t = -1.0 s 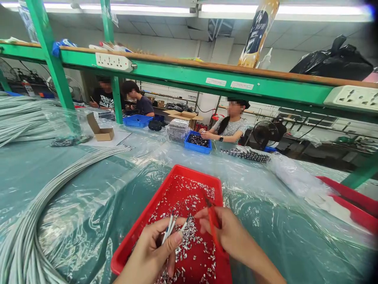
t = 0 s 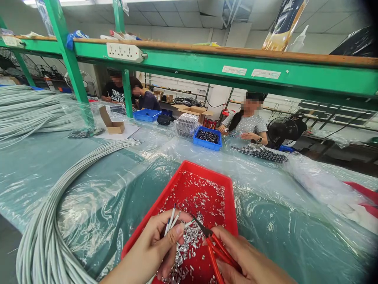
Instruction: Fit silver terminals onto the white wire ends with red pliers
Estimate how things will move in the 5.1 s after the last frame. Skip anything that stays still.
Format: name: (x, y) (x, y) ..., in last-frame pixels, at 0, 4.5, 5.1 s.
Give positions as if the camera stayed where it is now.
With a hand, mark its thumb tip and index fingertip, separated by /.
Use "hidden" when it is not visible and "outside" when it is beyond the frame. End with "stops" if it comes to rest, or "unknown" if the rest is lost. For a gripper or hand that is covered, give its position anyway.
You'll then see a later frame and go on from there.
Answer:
red-handled pliers: (211, 241) (227, 223) (221, 236)
small bunch of white wires: (173, 223) (194, 223) (188, 227)
left hand: (187, 222)/(190, 219) (202, 225)/(192, 246) (202, 226)/(197, 233)
right hand: (216, 262)/(204, 231) (200, 223)/(200, 223) (204, 228)/(200, 226)

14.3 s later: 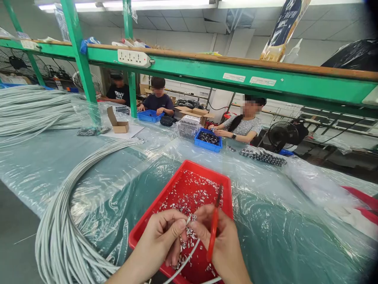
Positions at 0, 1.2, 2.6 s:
red-handled pliers: (215, 218) (216, 234) (215, 218)
left hand: (190, 218)/(187, 236) (188, 224)/(196, 228) (181, 219)/(182, 221)
right hand: (190, 220)/(194, 220) (195, 222)/(196, 227) (195, 213)/(198, 231)

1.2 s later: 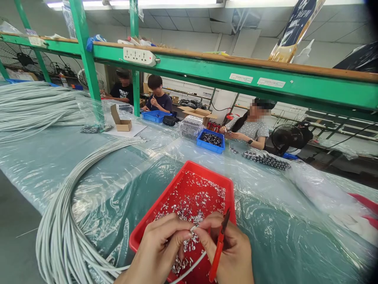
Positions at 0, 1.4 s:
red-handled pliers: (220, 241) (220, 223)
small bunch of white wires: (196, 245) (186, 244)
left hand: (191, 228)/(199, 233) (185, 222)/(185, 225)
right hand: (198, 226)/(199, 232) (200, 218)/(202, 236)

